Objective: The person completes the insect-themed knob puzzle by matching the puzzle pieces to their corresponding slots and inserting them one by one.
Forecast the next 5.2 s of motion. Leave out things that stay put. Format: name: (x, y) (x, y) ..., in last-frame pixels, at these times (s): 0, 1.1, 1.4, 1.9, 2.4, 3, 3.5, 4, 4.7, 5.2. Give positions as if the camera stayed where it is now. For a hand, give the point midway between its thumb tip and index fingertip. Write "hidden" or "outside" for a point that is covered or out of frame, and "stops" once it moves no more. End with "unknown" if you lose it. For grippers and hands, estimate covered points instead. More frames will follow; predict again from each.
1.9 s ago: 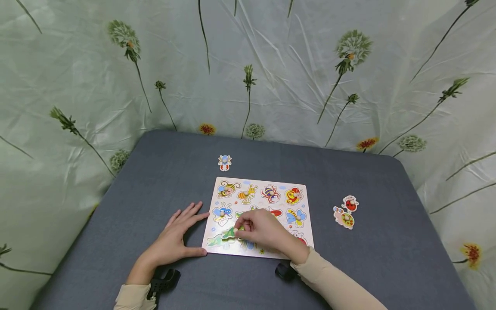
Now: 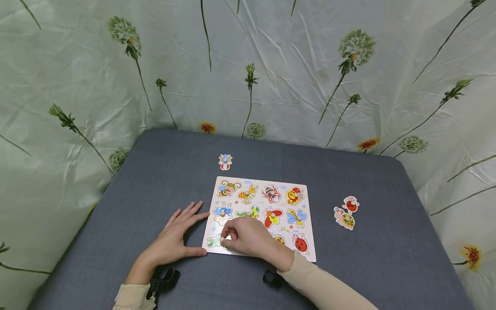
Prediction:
blue stag beetle puzzle piece: (226, 162) (226, 162) (226, 162) (224, 162) (225, 162) (228, 164) (238, 163) (242, 164) (242, 164) (247, 164)
right hand: (220, 243) (232, 182) (229, 170) (222, 161) (218, 162) (225, 162) (237, 164) (241, 165) (240, 164) (244, 163)

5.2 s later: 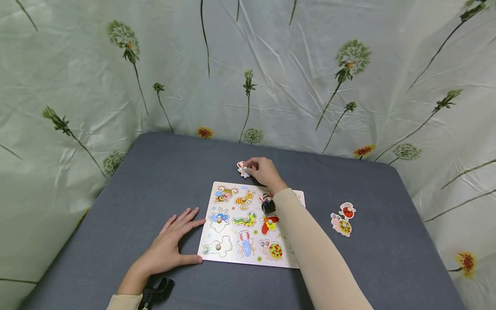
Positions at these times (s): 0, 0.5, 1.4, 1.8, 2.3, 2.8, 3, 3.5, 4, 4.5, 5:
blue stag beetle puzzle piece: (244, 169) (249, 176) (252, 189) (255, 201) (254, 219) (248, 238) (247, 244) stops
right hand: (241, 168) (246, 176) (252, 190) (255, 203) (253, 222) (249, 241) (247, 246) (244, 250) (244, 247) (244, 248) (249, 241)

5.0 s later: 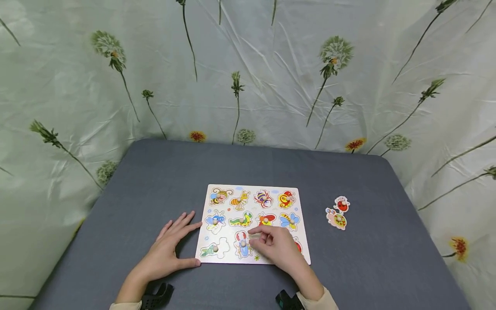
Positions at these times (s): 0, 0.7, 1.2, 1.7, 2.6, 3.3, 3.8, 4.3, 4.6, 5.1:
right hand: (246, 241) (310, 212) (338, 204) (343, 202) (344, 204) (345, 204) (344, 206) (340, 214) (338, 218) (338, 220)

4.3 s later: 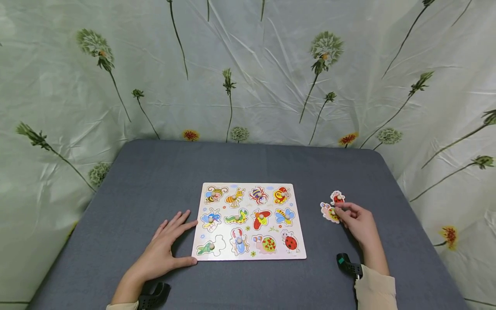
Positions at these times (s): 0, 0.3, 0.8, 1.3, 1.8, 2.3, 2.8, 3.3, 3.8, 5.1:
pink and yellow snail puzzle piece: (330, 213) (330, 212) (330, 213) (330, 213) (322, 212) (304, 216) (285, 227) (272, 239) (265, 245) (264, 245)
right hand: (334, 208) (333, 212) (332, 215) (332, 215) (324, 213) (304, 216) (286, 229) (273, 241) (265, 248) (263, 248)

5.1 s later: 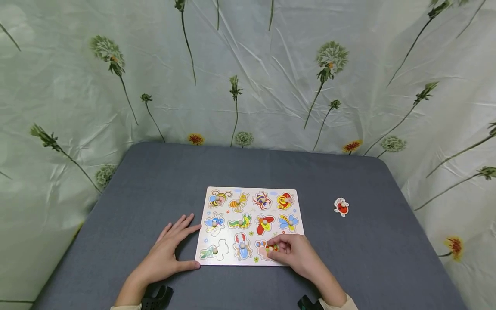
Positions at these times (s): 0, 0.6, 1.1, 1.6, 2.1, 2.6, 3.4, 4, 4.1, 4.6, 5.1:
red ladybug puzzle piece: (342, 207) (342, 207) (342, 207) (341, 206) (341, 206) (341, 206) (337, 209) (321, 221) (318, 224) (306, 240) (295, 246)
right hand: (266, 253) (297, 222) (331, 206) (343, 204) (343, 205) (342, 207) (337, 209) (321, 223) (318, 224) (307, 241) (295, 248)

